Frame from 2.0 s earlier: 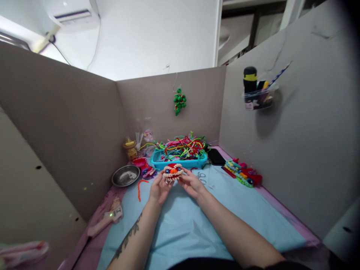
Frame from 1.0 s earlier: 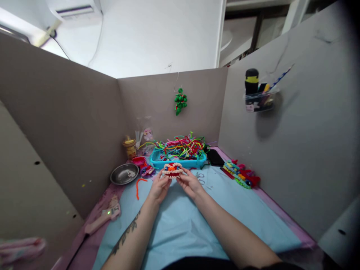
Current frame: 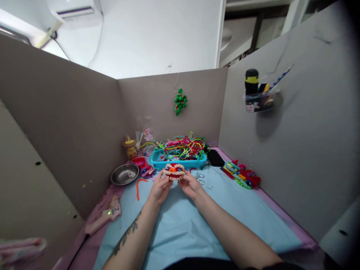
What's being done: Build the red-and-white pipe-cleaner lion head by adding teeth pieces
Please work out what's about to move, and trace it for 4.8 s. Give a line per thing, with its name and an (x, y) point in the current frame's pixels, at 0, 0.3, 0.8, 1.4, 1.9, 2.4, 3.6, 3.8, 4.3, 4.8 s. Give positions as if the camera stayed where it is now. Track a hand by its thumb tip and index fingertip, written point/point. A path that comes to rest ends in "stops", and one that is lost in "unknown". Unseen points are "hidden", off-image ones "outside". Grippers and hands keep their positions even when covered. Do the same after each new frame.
red-and-white pipe-cleaner lion head: (175, 172) (175, 172) (174, 175) (173, 181) (174, 183) (174, 183) (174, 181) (174, 181) (174, 180) (166, 179)
left hand: (170, 178)/(167, 170) (170, 178)/(167, 169) (167, 175)/(169, 170) (171, 179)/(171, 172) (172, 180)/(173, 174) (173, 181)/(173, 174) (171, 178)/(173, 172) (171, 177)/(173, 172) (170, 178)/(172, 171) (160, 174)/(169, 173)
right hand: (180, 177)/(180, 168) (181, 177)/(181, 167) (179, 177)/(181, 167) (179, 179)/(178, 169) (178, 179)/(178, 170) (177, 180)/(179, 171) (178, 180)/(180, 170) (179, 178)/(180, 170) (177, 180)/(177, 170) (179, 188)/(176, 178)

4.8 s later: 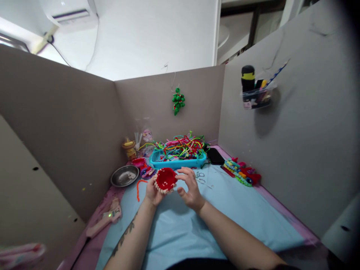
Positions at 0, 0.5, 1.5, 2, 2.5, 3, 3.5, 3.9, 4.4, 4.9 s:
red-and-white pipe-cleaner lion head: (166, 180) (174, 180) (175, 181) (175, 181) (178, 177) (179, 176) (179, 177) (177, 178) stops
left hand: (159, 174)/(169, 173) (168, 176)/(170, 171) (171, 180)/(173, 171) (171, 180)/(174, 172) (173, 183)/(173, 180) (175, 183)/(177, 176) (174, 182)/(176, 178) (172, 180)/(173, 178) (169, 179)/(171, 181) (169, 180)/(171, 180)
right hand: (178, 188)/(175, 178) (175, 180)/(174, 179) (175, 179)/(172, 183) (175, 180)/(173, 184) (181, 176)/(179, 178) (179, 178)/(178, 180) (179, 180)/(177, 182) (179, 179)/(176, 178) (177, 184)/(169, 178) (176, 186)/(168, 178)

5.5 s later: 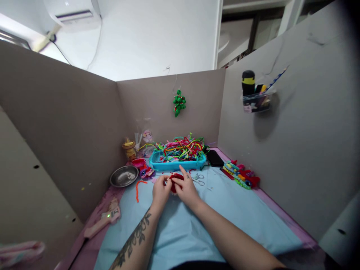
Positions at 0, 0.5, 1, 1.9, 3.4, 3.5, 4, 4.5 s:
red-and-white pipe-cleaner lion head: (175, 181) (177, 181) (180, 174) (180, 173) (180, 175) (180, 175) (173, 183) (173, 183)
left hand: (169, 180)/(171, 180) (176, 184)/(177, 177) (173, 183)/(175, 177) (173, 180)/(174, 178) (174, 185)/(179, 181) (171, 182)/(176, 180) (173, 184)/(173, 171) (170, 179)/(172, 172)
right hand: (177, 183)/(171, 180) (178, 179)/(177, 179) (177, 180)/(176, 178) (179, 180)/(174, 179) (181, 178)/(180, 182) (180, 177)/(180, 182) (175, 182)/(174, 185) (175, 181)/(175, 185)

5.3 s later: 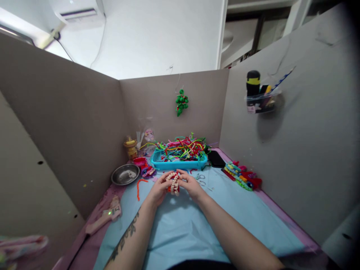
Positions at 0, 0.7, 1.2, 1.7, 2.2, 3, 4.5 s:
right hand: (176, 180)/(175, 183) (177, 179)/(178, 183) (176, 181)/(176, 184) (177, 180)/(176, 183) (177, 181)/(176, 183) (177, 180)/(177, 182) (176, 180)/(174, 175)

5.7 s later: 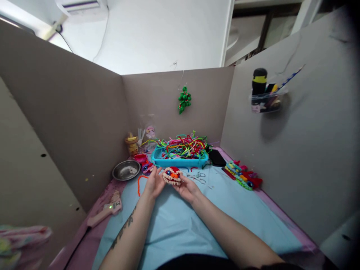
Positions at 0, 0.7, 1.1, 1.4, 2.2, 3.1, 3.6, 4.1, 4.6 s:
left hand: (159, 166)/(166, 166) (168, 176)/(168, 166) stops

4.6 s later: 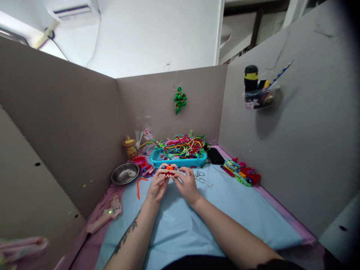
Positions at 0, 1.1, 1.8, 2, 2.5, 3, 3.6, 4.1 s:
right hand: (176, 178)/(174, 176) (175, 179)/(174, 177) (175, 176)/(179, 167) (176, 175)/(179, 168) (176, 175)/(179, 169) (174, 176)/(174, 175) (176, 178)/(176, 174) (173, 179)/(172, 172)

